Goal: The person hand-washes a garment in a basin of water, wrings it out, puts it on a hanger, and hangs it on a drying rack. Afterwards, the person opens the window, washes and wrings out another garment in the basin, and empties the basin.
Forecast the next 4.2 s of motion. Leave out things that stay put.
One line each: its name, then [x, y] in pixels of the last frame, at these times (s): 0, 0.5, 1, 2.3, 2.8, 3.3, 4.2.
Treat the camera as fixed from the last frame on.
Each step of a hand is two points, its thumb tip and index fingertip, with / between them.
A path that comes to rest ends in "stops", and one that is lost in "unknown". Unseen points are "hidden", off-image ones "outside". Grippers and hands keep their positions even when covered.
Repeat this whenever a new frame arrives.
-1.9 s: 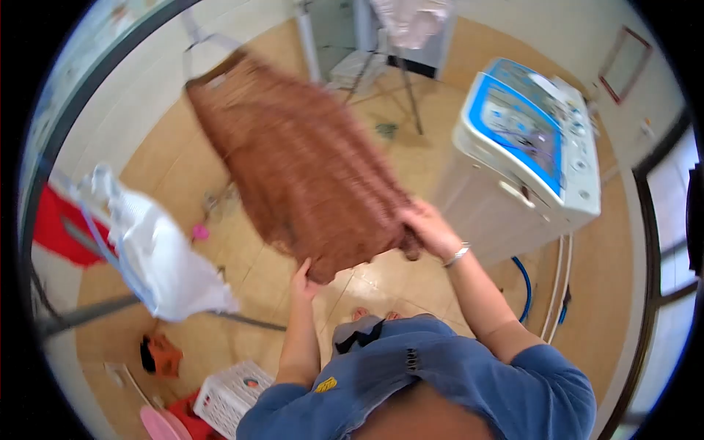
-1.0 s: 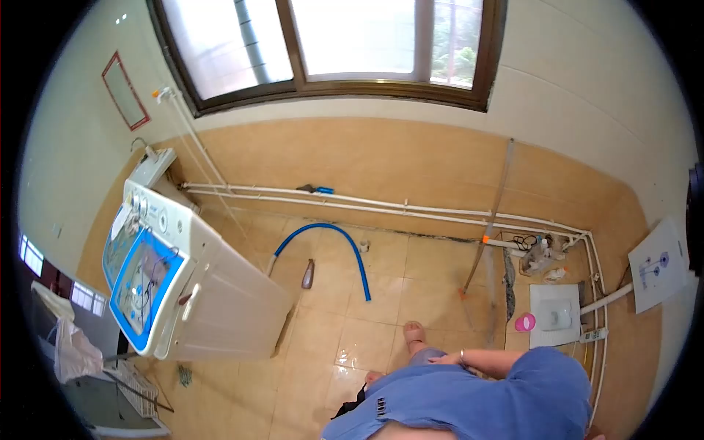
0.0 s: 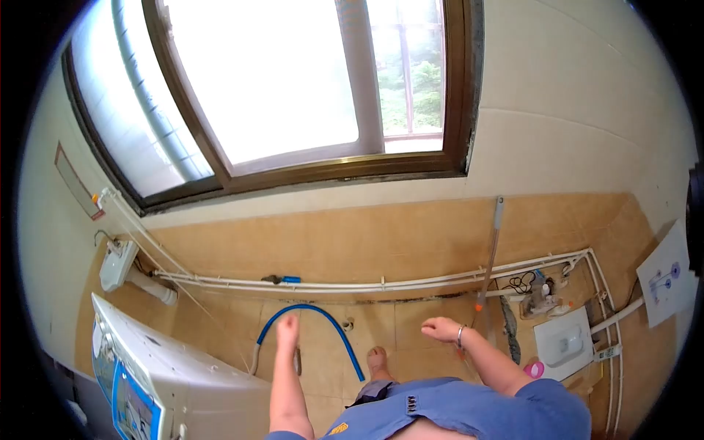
brown-framed sliding window screen: [313, 71] [304, 75] [309, 87] [293, 69] [307, 79] [298, 59] [312, 107]
frosted glass sliding window pane: [269, 71] [269, 71] [269, 71] [269, 71] [269, 71] [269, 71] [287, 86]
left hand: [296, 317]/[295, 321] [207, 144]/[198, 146] [206, 137]/[195, 141] [185, 99]/[177, 105] [163, 119]/[155, 129] [202, 103]/[193, 104] [389, 158]/[386, 153]
right hand: [423, 332]/[422, 330] [416, 234]/[417, 232] [415, 183]/[417, 184] [441, 86]/[454, 76] [413, 89]/[425, 73] [360, 99]/[363, 84] [374, 102]/[378, 100]

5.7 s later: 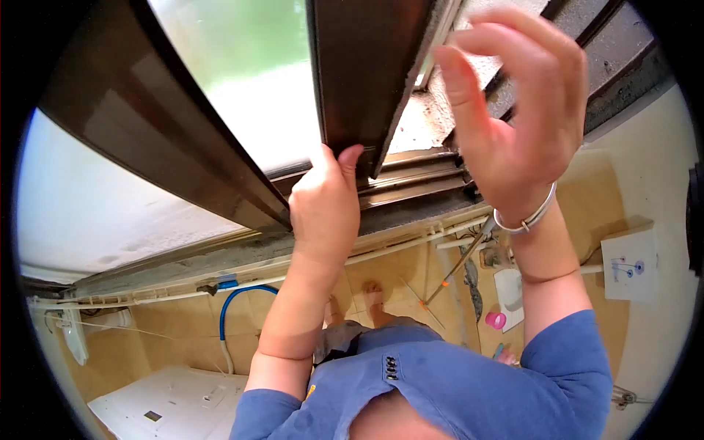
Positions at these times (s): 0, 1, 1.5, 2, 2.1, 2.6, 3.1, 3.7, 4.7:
brown-framed sliding window screen: [104, 209] [104, 209] [104, 209] [104, 209] [104, 209] [49, 225] [77, 210] [113, 193] hidden
frosted glass sliding window pane: [242, 82] [288, 77] [318, 72] [358, 87] [358, 88] [664, 115] stops
left hand: [355, 149]/[334, 163] [431, 139]/[417, 145] [460, 137]/[449, 138] [456, 177]/[438, 181] [417, 212]/[399, 216] [241, 236]/[224, 235] [280, 216]/[266, 224] [432, 189]/[416, 192] [411, 292]/[407, 290]
right hand: [442, 48]/[468, 40] [462, 81]/[459, 68] [502, 88]/[498, 76] [511, 130]/[519, 118] [513, 139]/[523, 131] [125, 363]/[119, 347] [158, 212]/[174, 175] [490, 139]/[530, 146] [518, 310]/[527, 285]

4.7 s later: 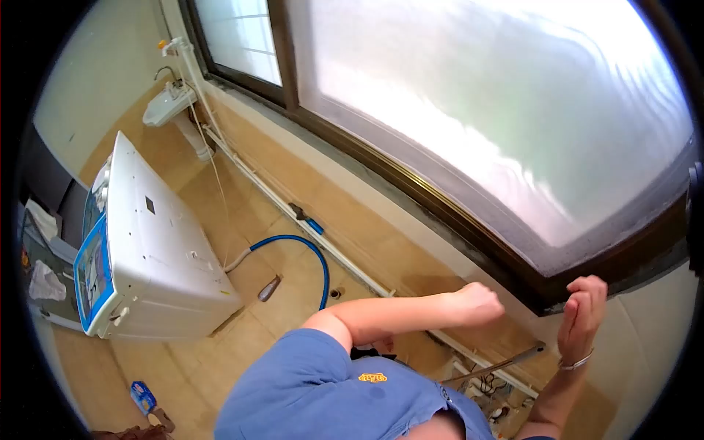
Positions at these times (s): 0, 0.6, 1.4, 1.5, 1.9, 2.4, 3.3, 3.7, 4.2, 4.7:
left hand: [482, 317]/[482, 313] [267, 341]/[268, 341] [248, 419]/[247, 418] [246, 429]/[246, 429] outside outside outside outside outside outside
right hand: [572, 294]/[574, 301] [324, 330]/[330, 324] [249, 371]/[251, 364] [239, 387]/[241, 379] outside/[211, 438] outside outside outside outside outside

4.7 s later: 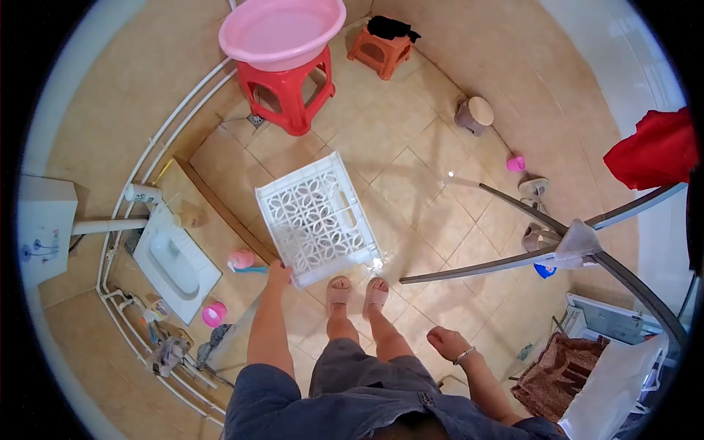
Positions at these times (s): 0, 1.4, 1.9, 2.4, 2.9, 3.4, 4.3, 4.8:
white plastic laundry basket: [319, 220] [303, 229] [316, 228] stops
black garment: [392, 29] [392, 29] [392, 29] [392, 29] [387, 34] outside [289, 42] [282, 23]
left hand: [289, 267]/[288, 265] [331, 256]/[303, 249] [330, 48]/[327, 55] [295, 43]/[285, 38] [293, 49]/[282, 41] [307, 30]/[297, 31] [268, 45]/[286, 49] [274, 29]/[283, 33]
right hand: [430, 337]/[431, 336] [451, 170]/[452, 176] [434, 81]/[435, 87] [401, 42]/[403, 38] [392, 34]/[394, 31] outside [291, 40]/[287, 37] [271, 14]/[274, 19]

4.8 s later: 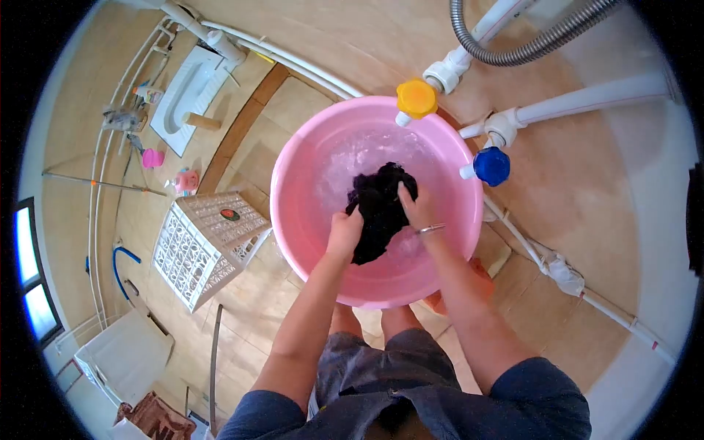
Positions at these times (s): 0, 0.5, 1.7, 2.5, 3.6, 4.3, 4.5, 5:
black garment: [380, 209] [372, 193] [375, 198] [378, 203] [368, 203] [358, 196] [366, 216] [373, 221]
left hand: [357, 202]/[364, 213] [363, 225]/[363, 199] [362, 219]/[354, 204] [364, 237]/[356, 210] [353, 231]/[342, 197] [330, 177]/[358, 168] [345, 185]/[363, 180] [360, 213]/[351, 185]
right hand: [397, 185]/[404, 185] [391, 189]/[397, 180] [387, 185]/[400, 160] [402, 198]/[413, 165] [401, 209]/[403, 179] [370, 208]/[372, 179] [383, 225]/[380, 201] [372, 232]/[383, 202]

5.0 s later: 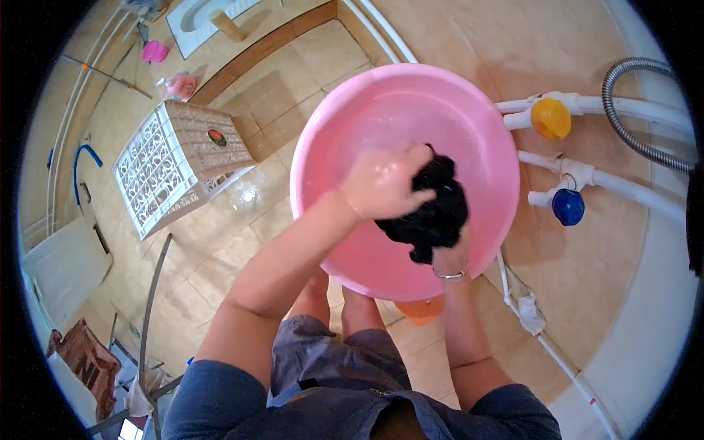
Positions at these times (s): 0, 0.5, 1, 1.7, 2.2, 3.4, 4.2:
black garment: [431, 209] [399, 179] [398, 184] [518, 304] [405, 210] [416, 219] [416, 227]
left hand: [422, 195]/[425, 159] [386, 184]/[393, 157] [383, 189]/[387, 162] [440, 254]/[450, 200] [380, 203]/[366, 181] [369, 168]/[352, 152] [373, 250]/[384, 222]
right hand: [423, 220]/[444, 191] [397, 210]/[424, 178] [425, 199]/[437, 179] unknown

